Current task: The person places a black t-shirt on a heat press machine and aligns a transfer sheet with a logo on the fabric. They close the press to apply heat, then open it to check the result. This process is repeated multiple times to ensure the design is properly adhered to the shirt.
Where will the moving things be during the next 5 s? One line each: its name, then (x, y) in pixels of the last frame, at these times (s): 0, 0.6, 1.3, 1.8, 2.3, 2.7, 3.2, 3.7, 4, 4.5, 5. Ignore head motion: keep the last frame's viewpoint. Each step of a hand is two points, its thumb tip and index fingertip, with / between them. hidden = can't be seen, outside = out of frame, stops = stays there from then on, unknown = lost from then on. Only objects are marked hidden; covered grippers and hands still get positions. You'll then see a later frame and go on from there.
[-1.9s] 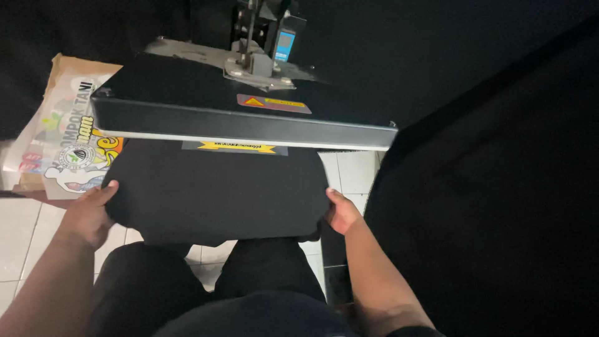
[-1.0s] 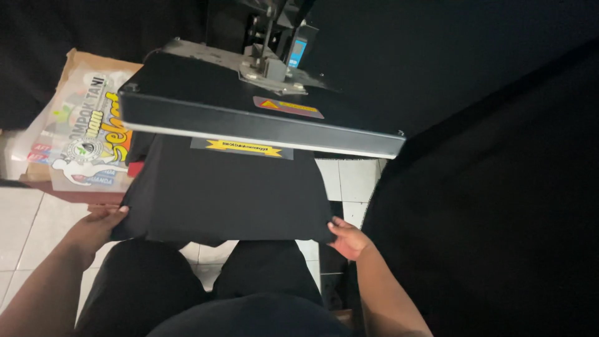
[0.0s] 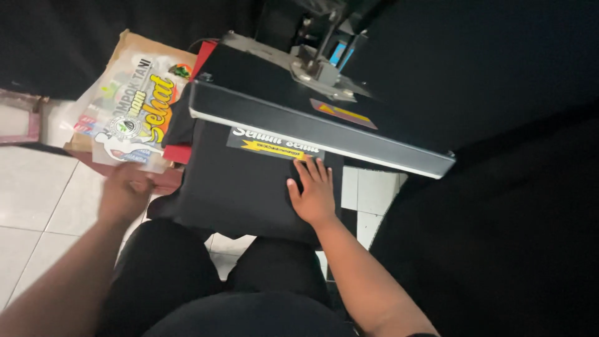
narrow Senam sehat transfer strip: (274, 144) (271, 151) (267, 159) (283, 190) (285, 190) (284, 183) (283, 177) (284, 177) (277, 185) (254, 214) (147, 186)
small round logo transfer: (126, 129) (132, 128) (165, 127) (245, 145) (252, 143) (253, 137) (254, 136) (248, 129) stops
left hand: (150, 174)/(143, 167) (152, 154)/(149, 136) (169, 131)/(164, 116) (230, 152)/(231, 144) (247, 156)/(243, 131) (251, 150)/(245, 128) (248, 149)/(242, 131) (257, 190)/(258, 162) (250, 192)/(249, 178) (233, 252)/(234, 208) (126, 172)/(131, 172)
right hand: (290, 180)/(294, 161) (291, 182)/(300, 166) (292, 180)/(296, 162) (303, 196)/(309, 183) (304, 197)/(310, 182) (304, 198)/(309, 183) (304, 199)/(306, 184) (305, 193)/(331, 175) (304, 197)/(318, 179) (288, 224)/(293, 208) (277, 200)/(281, 177)

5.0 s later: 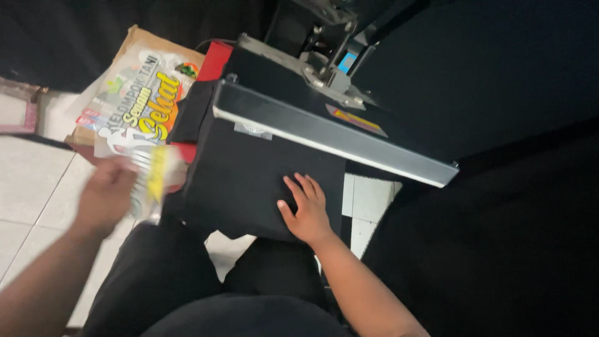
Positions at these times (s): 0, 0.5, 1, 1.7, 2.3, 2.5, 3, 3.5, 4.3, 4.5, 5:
narrow Senam sehat transfer strip: (150, 183) (159, 115) (166, 132) stops
Kelompok Tani transfer sheet: (129, 91) (129, 91) (128, 92) (121, 108) (119, 112) (118, 105) (86, 67) (66, 95) (278, 229) (281, 191) (276, 190)
large Senam Sehat transfer sheet with figure: (146, 110) (146, 110) (146, 110) (149, 108) (148, 109) (148, 108) (161, 123) stops
left hand: (132, 167)/(136, 168) (146, 117)/(148, 111) (129, 138)/(101, 130) (148, 143)/(132, 132) (151, 143)/(126, 139) (153, 136)/(134, 127) (112, 108)/(87, 95) (38, 121)/(27, 87) (228, 226)/(249, 199) (234, 196)/(249, 166) (241, 217)/(239, 182)
right hand: (281, 202)/(286, 179) (279, 204)/(282, 184) (278, 199)/(282, 179) (279, 201)/(283, 181) (280, 202)/(284, 181) (281, 199)/(284, 180) (283, 201)/(285, 181) (282, 201)/(286, 181) (334, 245)/(338, 217) (329, 206)/(352, 180) (313, 209)/(318, 190)

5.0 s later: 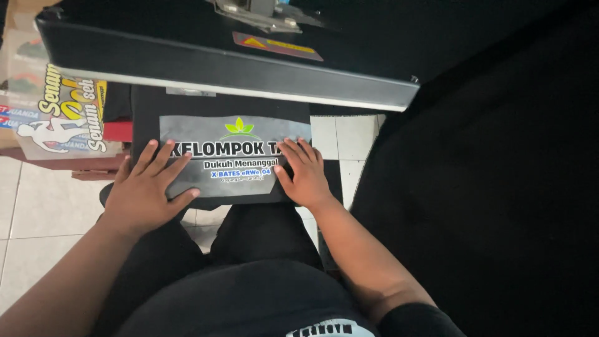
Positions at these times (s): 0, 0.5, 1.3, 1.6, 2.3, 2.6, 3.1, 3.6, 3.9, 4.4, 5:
left hand: (196, 192)/(187, 154) (185, 197)/(173, 153) (181, 200)/(163, 152) (181, 198)/(172, 155) (181, 197)/(173, 157) (181, 195)/(171, 156) (133, 165)/(111, 151) (106, 164)/(116, 168) (95, 169)/(90, 170) (206, 125)/(190, 93) (185, 111)/(175, 88)
right hand: (277, 167)/(279, 145) (285, 169)/(282, 150) (286, 168)/(295, 148) (288, 166)/(296, 154) (291, 165)/(298, 150) (290, 164)/(297, 149) (305, 156)/(322, 138) (323, 157)/(329, 160) (320, 161)/(323, 164) (276, 159)/(282, 140) (276, 159)/(282, 140)

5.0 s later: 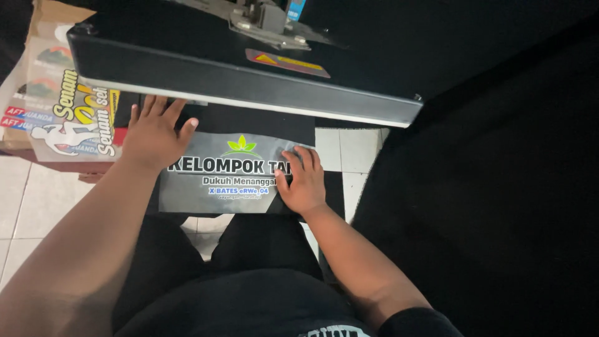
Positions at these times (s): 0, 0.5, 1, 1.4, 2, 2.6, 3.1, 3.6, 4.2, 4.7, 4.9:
left hand: (191, 121)/(184, 97) (191, 127)/(182, 101) (192, 127)/(178, 101) (184, 122)/(174, 91) (173, 185)/(168, 154) (177, 194)/(163, 153) (176, 208)/(163, 153) (175, 203)/(167, 156) (172, 196)/(163, 154) (161, 186)/(156, 150) (128, 165)/(139, 160)
right hand: (277, 171)/(284, 154) (278, 171)/(284, 155) (277, 171)/(284, 154) (278, 170)/(285, 153) (286, 172)/(291, 160) (289, 173)/(293, 159) (291, 174)/(294, 159) (291, 175)/(293, 158) (291, 175)/(294, 160) (301, 189)/(308, 169) (347, 171)/(353, 164)

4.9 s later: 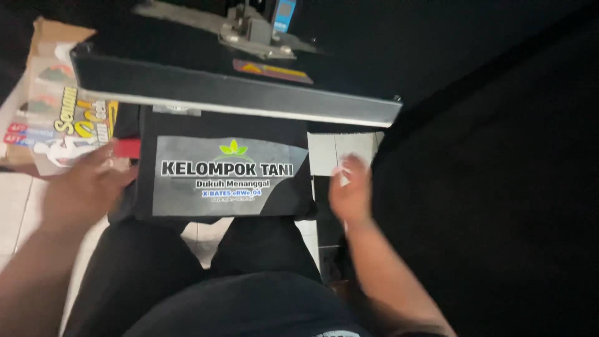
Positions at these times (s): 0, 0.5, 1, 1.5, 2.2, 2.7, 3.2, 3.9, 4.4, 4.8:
black heat press lid: (245, 62) (249, 67) (242, 90) (225, 136) (229, 135) (227, 131) stops
left hand: (122, 174)/(133, 169) (142, 30)/(100, 35) (141, 84)/(85, 66) (148, 179)/(107, 165) (157, 190)/(128, 148) (197, 160)/(182, 127) (204, 169)/(176, 118) (207, 166)/(186, 123) (208, 167)/(192, 129) (206, 166)/(191, 127)
right hand: (336, 172)/(342, 164) (380, 104)/(377, 111) (357, 121)/(361, 130) (320, 195)/(326, 187) (314, 194)/(326, 177) (269, 168)/(273, 137) (270, 163)/(291, 127) (261, 169)/(281, 131) (261, 168)/(272, 136) (265, 166)/(271, 135)

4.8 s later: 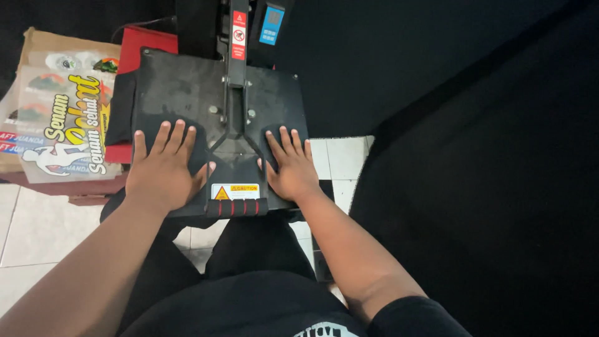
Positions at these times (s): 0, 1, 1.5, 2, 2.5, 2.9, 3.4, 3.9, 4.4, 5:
left hand: (207, 164)/(192, 128) (207, 162)/(181, 118) (210, 164)/(193, 130) (203, 160)/(181, 117) (209, 164)/(193, 130) (203, 161)/(182, 119) (209, 163)/(190, 129) (207, 162)/(182, 118) (209, 162)/(192, 129) (207, 162)/(183, 119)
right hand: (263, 162)/(267, 133) (267, 161)/(277, 125) (265, 161)/(269, 133) (269, 159)/(283, 124) (266, 161)/(270, 135) (270, 158)/(282, 125) (267, 160)/(270, 135) (273, 158)/(285, 124) (266, 160)/(269, 135) (269, 158)/(278, 128)

